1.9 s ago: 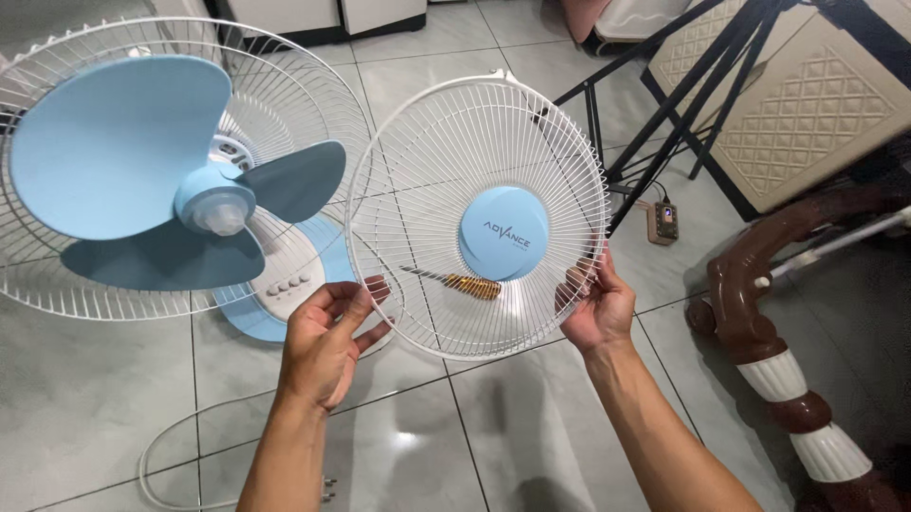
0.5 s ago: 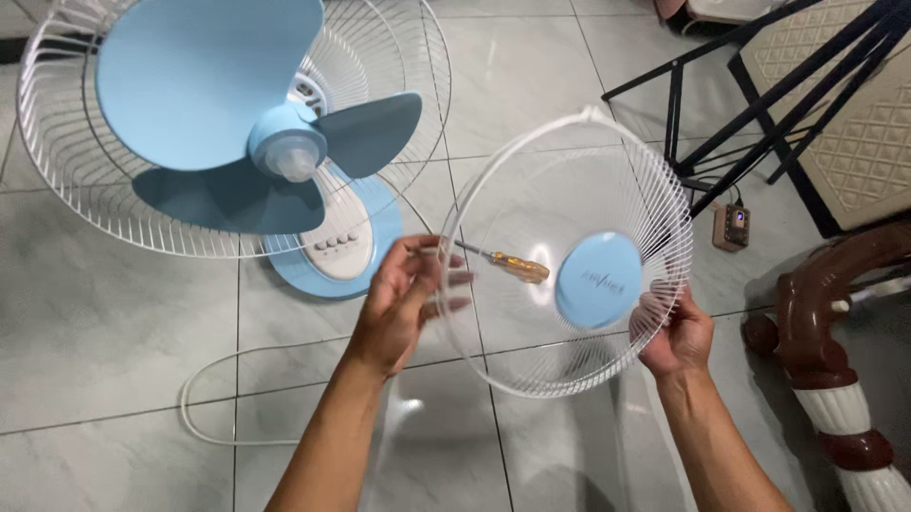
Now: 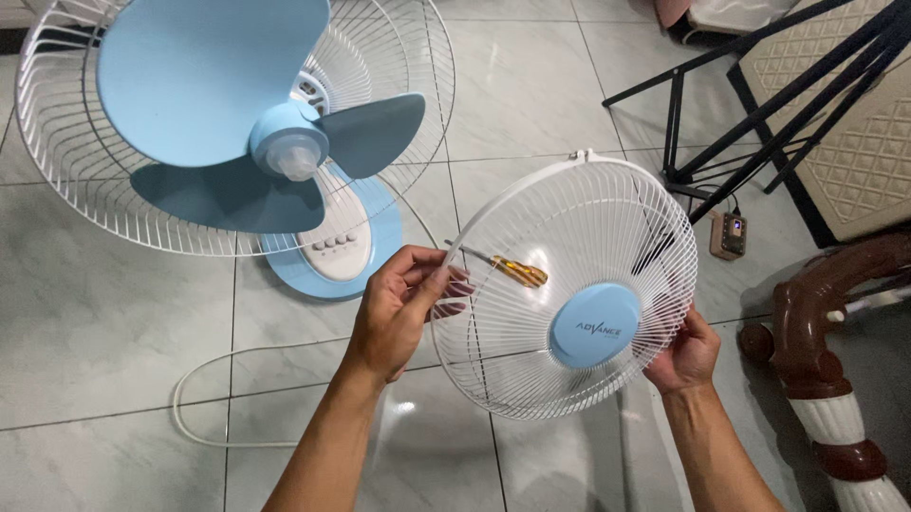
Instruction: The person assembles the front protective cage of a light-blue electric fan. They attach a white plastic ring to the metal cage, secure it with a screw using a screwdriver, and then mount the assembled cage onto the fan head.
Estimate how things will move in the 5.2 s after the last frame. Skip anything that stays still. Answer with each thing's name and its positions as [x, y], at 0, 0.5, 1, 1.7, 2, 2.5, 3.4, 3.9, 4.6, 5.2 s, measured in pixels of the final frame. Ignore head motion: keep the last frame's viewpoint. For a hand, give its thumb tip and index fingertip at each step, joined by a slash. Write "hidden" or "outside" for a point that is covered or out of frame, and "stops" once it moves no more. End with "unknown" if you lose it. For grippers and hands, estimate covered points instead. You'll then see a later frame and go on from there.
white wire front fan cage with plastic rim ring and blue badge: [567, 289] [536, 294] [536, 300] [537, 311] [533, 306] [505, 304] [543, 283] [550, 275] [564, 291] [555, 263]
left hand: [447, 268]/[458, 259] [444, 268]/[453, 261] [458, 282]/[461, 271] [462, 291]/[468, 287] [454, 291]/[460, 287] [414, 285]/[420, 282] [417, 309]/[426, 296] [424, 299]/[434, 282] [446, 313]/[450, 302] [446, 323]/[454, 288]
right hand: [685, 301]/[667, 280] [656, 305]/[646, 273] [659, 268]/[634, 230] [628, 260]/[613, 249] [639, 256]/[621, 249] [616, 278]/[598, 274] [662, 267]/[650, 262] [649, 285]/[636, 268] [655, 295]/[646, 275] [652, 284]/[643, 278]

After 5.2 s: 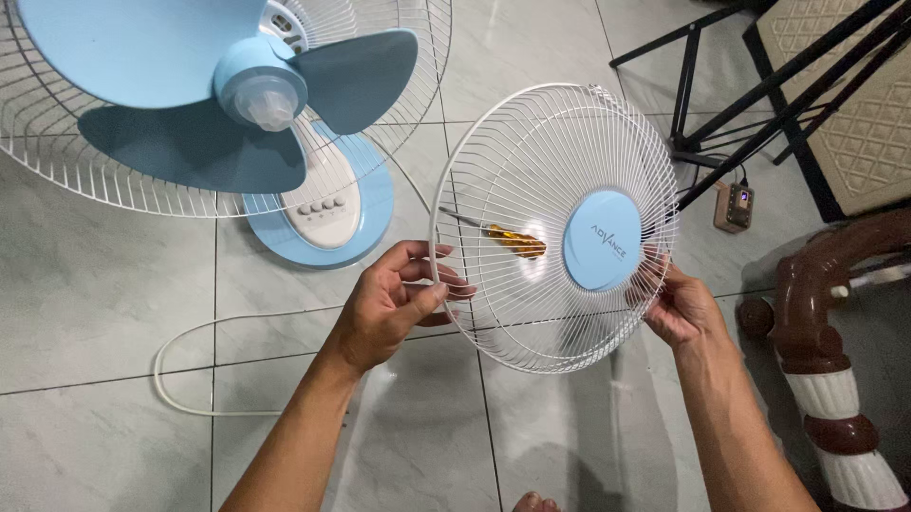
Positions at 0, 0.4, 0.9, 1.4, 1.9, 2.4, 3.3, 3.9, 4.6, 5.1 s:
white wire front fan cage with plastic rim ring and blue badge: [558, 230] [550, 236] [542, 246] [553, 212] [525, 215] [512, 256] [506, 254] [506, 254] [505, 250] [480, 305]
left hand: [441, 290]/[451, 254] [440, 297]/[440, 265] [439, 302]/[438, 269] [462, 303]/[458, 263] [439, 296]/[432, 247] [422, 291]/[419, 256] [472, 326]/[461, 304] [475, 335]/[466, 313] [459, 330]/[457, 310] [381, 219]/[399, 230]
right hand: [658, 256]/[649, 250] [654, 258]/[638, 255] [644, 266]/[628, 262] [665, 258]/[651, 253] [652, 262]/[630, 245] [627, 293]/[601, 275] [597, 303]/[589, 280] [586, 309]/[579, 280] [563, 327]/[568, 315] [571, 376]/[569, 325]

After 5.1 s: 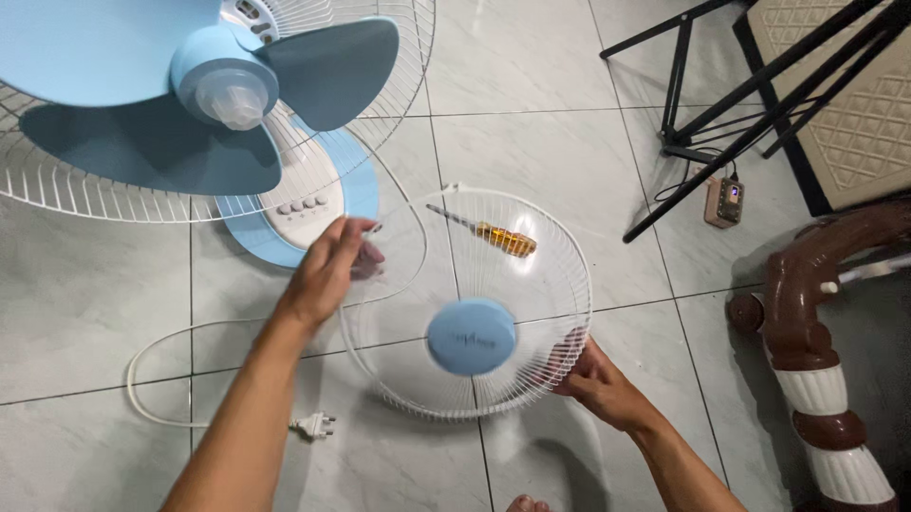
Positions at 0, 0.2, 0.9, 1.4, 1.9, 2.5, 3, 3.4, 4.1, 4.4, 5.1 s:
white wire front fan cage with plastic rim ring and blue badge: [467, 304] [456, 320] [424, 320] [422, 345] [433, 353] [435, 360] [421, 360] [422, 363] [427, 356] stops
screwdriver with amber handle: [484, 232] [484, 232] [480, 215] [551, 212] [584, 279] [575, 283] [554, 268] [554, 265] stops
left hand: [359, 221]/[380, 231] [398, 230]/[400, 229] [346, 275]/[358, 256] [379, 295]/[387, 284] [409, 297]/[424, 284] [404, 303]/[423, 289] [394, 287]/[414, 274] stops
right hand: [561, 375]/[558, 322] [551, 367]/[546, 331] [501, 247]/[503, 204] [589, 244]/[574, 226] [635, 296]/[606, 267] [628, 294]/[599, 274] [598, 285]/[573, 244] [594, 274]/[585, 252] [589, 277]/[574, 242] [591, 276]/[585, 240] [588, 278]/[584, 238]

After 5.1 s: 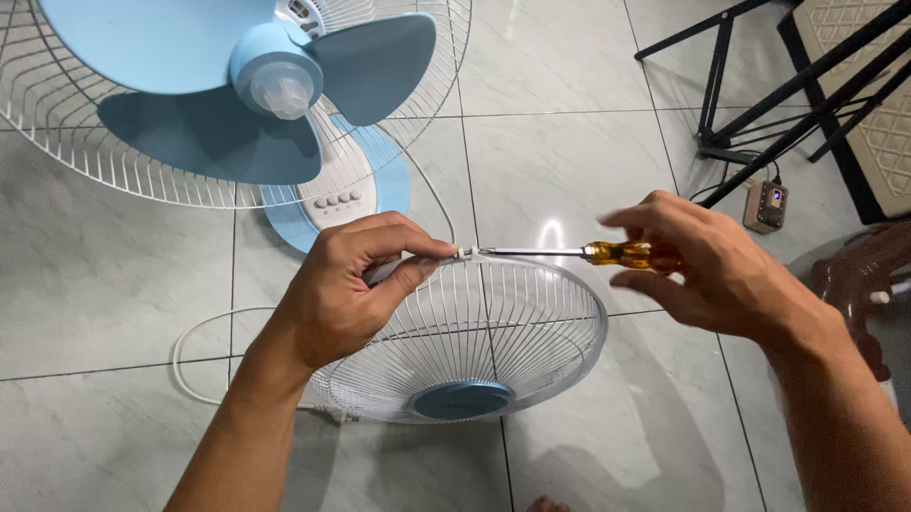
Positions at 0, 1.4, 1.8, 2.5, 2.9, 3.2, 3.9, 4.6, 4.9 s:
white wire front fan cage with plastic rim ring and blue badge: [457, 341] [462, 340] [452, 344] [453, 343] [471, 334] [516, 251] [548, 243] [554, 238] [542, 234]
screwdriver with amber handle: [591, 253] [603, 244] [545, 258] [574, 254] stops
left hand: [427, 271]/[448, 259] [429, 271]/[450, 258] [425, 264]/[437, 256] [421, 267]/[433, 257] [376, 264]/[396, 250] [337, 251]/[363, 228] [383, 257]/[402, 220] [443, 294]/[440, 233] [435, 279]/[430, 228]
right hand: [621, 275]/[618, 235] [626, 270]/[623, 241] [563, 280]/[566, 267] [584, 291]/[563, 279] [614, 282]/[593, 272] [689, 237]/[668, 233] [687, 246]/[684, 241] [677, 252]/[673, 250] [659, 266]/[638, 254]

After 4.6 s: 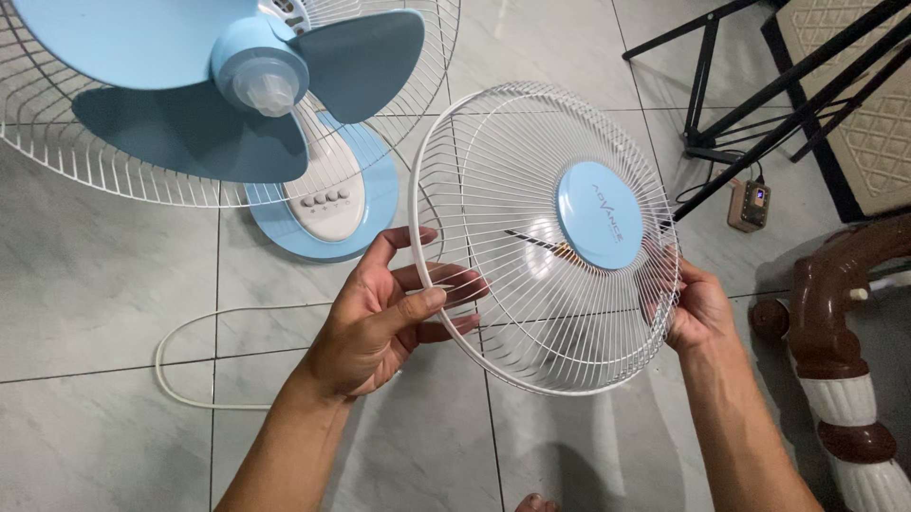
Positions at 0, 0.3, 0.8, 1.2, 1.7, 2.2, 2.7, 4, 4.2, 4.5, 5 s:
white wire front fan cage with plastic rim ring and blue badge: [548, 236] [536, 232] [489, 242] [491, 242] [494, 246] [486, 240] [487, 241] [496, 239] stops
left hand: [438, 292]/[434, 231] [429, 277]/[424, 226] [401, 279]/[393, 249] [428, 296]/[388, 257] [424, 302]/[404, 289] [401, 286]/[403, 289] [399, 287]/[409, 288] [442, 307]/[408, 266] [451, 304]/[422, 278] [472, 306]/[444, 276] [477, 305]/[466, 299]
right hand: [667, 250]/[664, 248] [649, 265]/[629, 252] [592, 295]/[576, 272] [572, 306]/[570, 279] [571, 317]/[576, 292] [561, 319]/[578, 280] [558, 322]/[578, 284] [607, 275]/[585, 276] [594, 282]/[579, 287] [588, 288]/[579, 284] [584, 292]/[577, 284]

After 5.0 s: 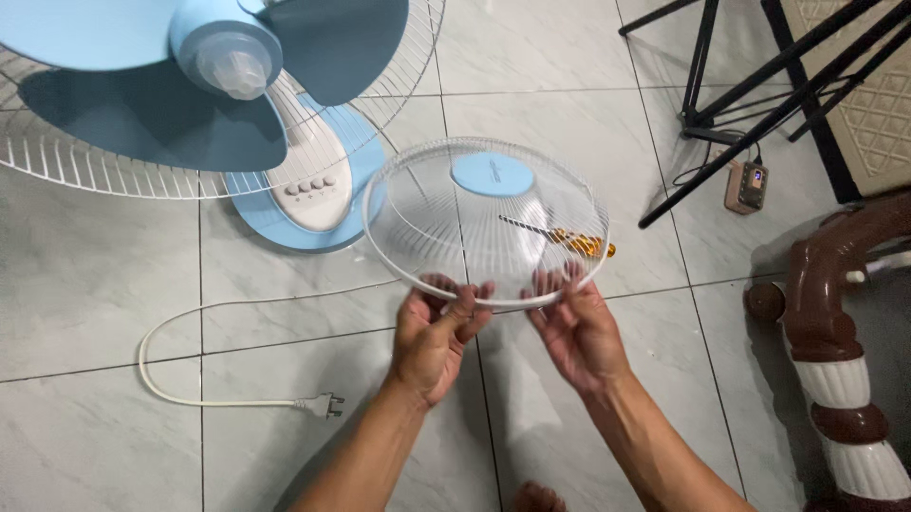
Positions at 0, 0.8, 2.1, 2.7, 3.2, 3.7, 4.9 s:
white wire front fan cage with plastic rim ring and blue badge: [487, 220] [496, 225] [491, 244] [503, 252] [505, 266] [506, 272] [528, 284]
left hand: [468, 292]/[456, 287] [414, 278]/[416, 279] [387, 280]/[396, 280] [416, 306]/[419, 304] [394, 271]/[398, 272] [401, 298]/[408, 293] [406, 269]/[419, 273]
right hand: [579, 278]/[571, 270] [579, 295]/[581, 285] [561, 318]/[557, 321] [601, 324]/[578, 324] [606, 333]/[596, 336] [618, 325]/[600, 321] [638, 333]/[627, 329]

